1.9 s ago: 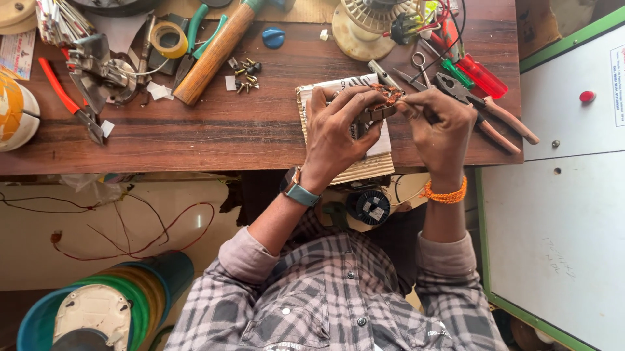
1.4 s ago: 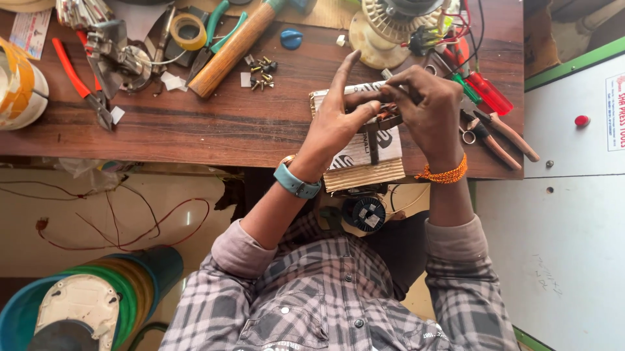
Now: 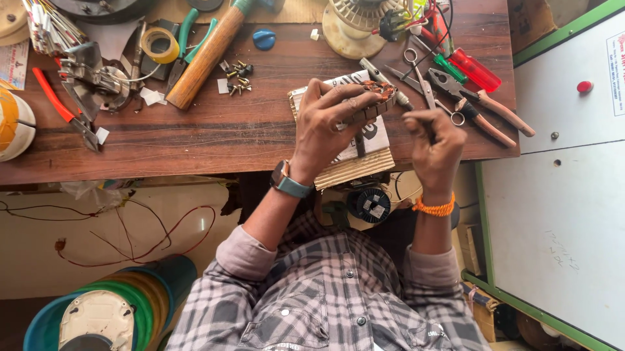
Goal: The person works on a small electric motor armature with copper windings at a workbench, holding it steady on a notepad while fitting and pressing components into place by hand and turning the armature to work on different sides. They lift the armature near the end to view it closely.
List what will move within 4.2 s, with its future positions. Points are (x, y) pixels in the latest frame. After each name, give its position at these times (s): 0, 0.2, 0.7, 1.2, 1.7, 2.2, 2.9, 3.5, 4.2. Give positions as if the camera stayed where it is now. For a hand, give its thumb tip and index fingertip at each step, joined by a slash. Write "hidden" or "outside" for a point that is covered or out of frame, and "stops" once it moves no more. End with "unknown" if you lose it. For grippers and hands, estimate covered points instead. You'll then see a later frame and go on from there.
motor armature with copper windings: (365, 101) (364, 104) (367, 102) (372, 98) (371, 104) (369, 106) (371, 98) (375, 103) (377, 107)
left hand: (373, 120)/(378, 94) (369, 120)/(377, 97) (375, 102)/(352, 36) (374, 103)/(372, 81) (381, 123)/(386, 92) (382, 123)/(378, 81) (372, 108)/(351, 47) (385, 123)/(391, 92) (391, 120)/(381, 83)
right hand: (406, 115)/(408, 115) (403, 95)/(408, 93) (379, 73)/(390, 69) (380, 124)/(388, 128) (402, 127)/(405, 131) (392, 88)/(397, 86) (380, 116)/(391, 115) (403, 126)/(406, 127) (398, 82)/(401, 80)

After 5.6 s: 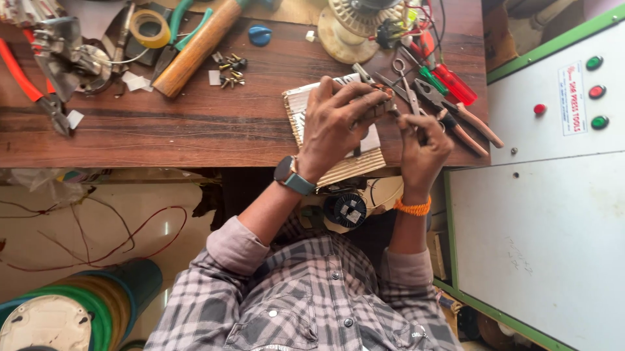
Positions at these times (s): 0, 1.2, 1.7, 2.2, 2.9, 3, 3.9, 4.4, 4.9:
left hand: (377, 119)/(386, 94) (370, 105)/(354, 45) (379, 130)/(375, 89) (373, 121)/(380, 100) (371, 105)/(348, 35) (371, 108)/(350, 39) (371, 123)/(381, 95) (372, 121)/(377, 96) (368, 102)/(343, 37)
right hand: (399, 118)/(401, 118) (383, 107)/(393, 104) (372, 133)/(375, 137) (398, 101)/(406, 103) (370, 83)/(384, 81) (375, 95)/(389, 92) (383, 129)/(388, 136) (392, 97)/(404, 100) (368, 79)/(379, 78)

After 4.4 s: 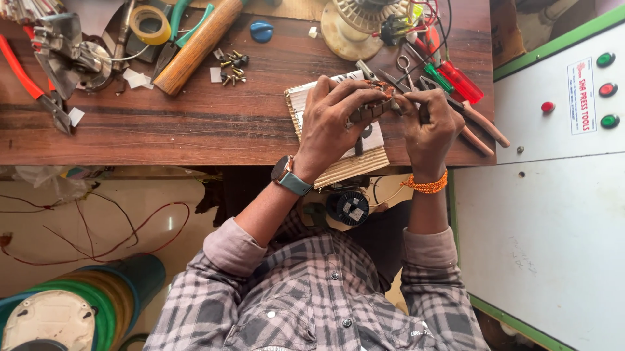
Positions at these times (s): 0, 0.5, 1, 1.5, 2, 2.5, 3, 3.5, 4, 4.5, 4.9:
left hand: (376, 118)/(381, 93) (372, 99)/(347, 32) (370, 104)/(374, 84) (373, 121)/(387, 91) (376, 124)/(365, 57) (367, 103)/(348, 40) (373, 122)/(372, 76) (371, 121)/(380, 96) (376, 112)/(352, 46) (369, 103)/(344, 30) (365, 110)/(361, 67)
right hand: (397, 94)/(408, 97) (372, 76)/(383, 75) (369, 127)/(374, 133) (397, 120)/(398, 124) (382, 85)/(390, 82) (380, 103)/(389, 102) (373, 129)/(380, 135) (405, 110)/(410, 115) (380, 81)/(387, 78) (385, 100)/(397, 100) (362, 131)/(368, 138)

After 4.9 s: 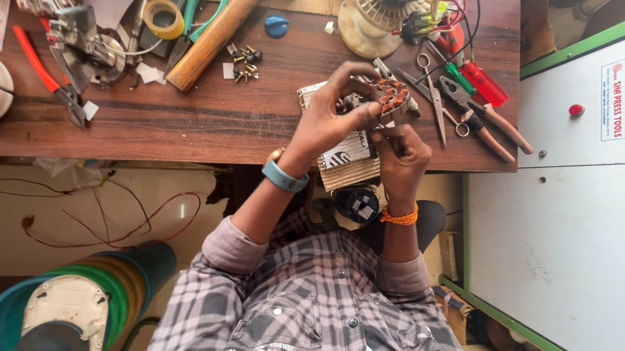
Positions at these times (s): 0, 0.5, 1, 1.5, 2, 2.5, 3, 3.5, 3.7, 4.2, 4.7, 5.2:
left hand: (380, 113)/(378, 68) (381, 124)/(398, 97) (382, 109)/(355, 36) (378, 111)/(367, 52) (385, 123)/(389, 94) (388, 121)/(392, 96) (392, 127)/(389, 100) (393, 123)/(385, 78) (386, 97)/(365, 39) (373, 114)/(363, 65) (393, 136)/(392, 99) (390, 126)/(401, 100)
right hand: (376, 132)/(382, 139) (418, 112)/(425, 119) (393, 80)/(402, 80) (390, 121)/(397, 124) (390, 131)/(393, 136) (409, 97)/(416, 100) (428, 106)/(438, 109) (401, 81)/(403, 79) (396, 77)/(398, 75) (384, 132)/(395, 132) (390, 140)/(394, 145) (415, 100)/(424, 102)

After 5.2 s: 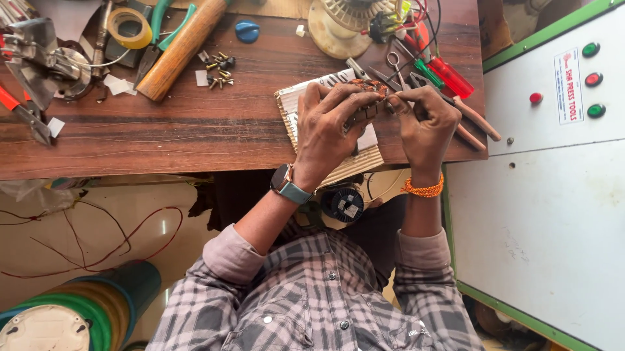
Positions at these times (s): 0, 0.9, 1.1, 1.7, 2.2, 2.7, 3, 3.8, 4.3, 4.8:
left hand: (370, 121)/(378, 95) (353, 111)/(343, 65) (349, 111)/(345, 83) (355, 118)/(362, 96) (360, 126)/(368, 97) (362, 103)/(342, 42) (354, 111)/(349, 79) (365, 129)/(373, 100) (369, 127)/(372, 99) (358, 99)/(331, 36)
right hand: (391, 95)/(400, 97) (374, 121)/(380, 122) (356, 138)/(359, 140) (377, 116)/(380, 112) (377, 93)/(386, 90) (369, 80)/(379, 78) (360, 128)/(369, 130) (384, 116)/(391, 118) (389, 106)/(397, 107) (367, 77)/(372, 76)

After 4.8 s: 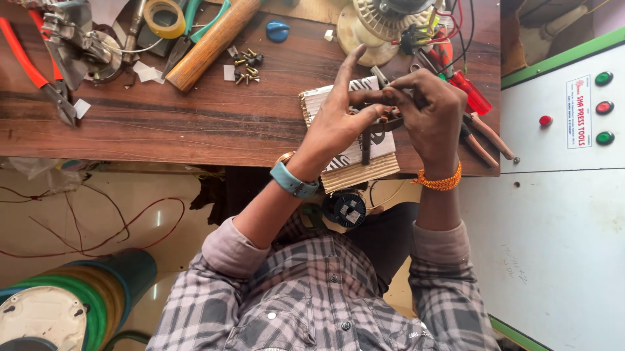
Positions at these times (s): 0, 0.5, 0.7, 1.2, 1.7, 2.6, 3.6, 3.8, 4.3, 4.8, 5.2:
left hand: (379, 109)/(358, 46) (375, 119)/(378, 90) (378, 126)/(379, 97) (378, 134)/(391, 110) (390, 136)/(391, 94) (385, 121)/(386, 94) (388, 136)/(385, 87) (375, 114)/(359, 49) (379, 121)/(376, 82) (362, 125)/(356, 94) (368, 126)/(363, 103)
right hand: (389, 88)/(395, 88) (379, 140)/(384, 146) (370, 145)/(373, 151) (407, 128)/(413, 134) (402, 92)/(415, 93) (381, 140)/(386, 148) (398, 103)/(408, 102) (391, 89)/(400, 88) (379, 145)/(387, 147) (365, 149)/(372, 152) (365, 152)/(372, 155)

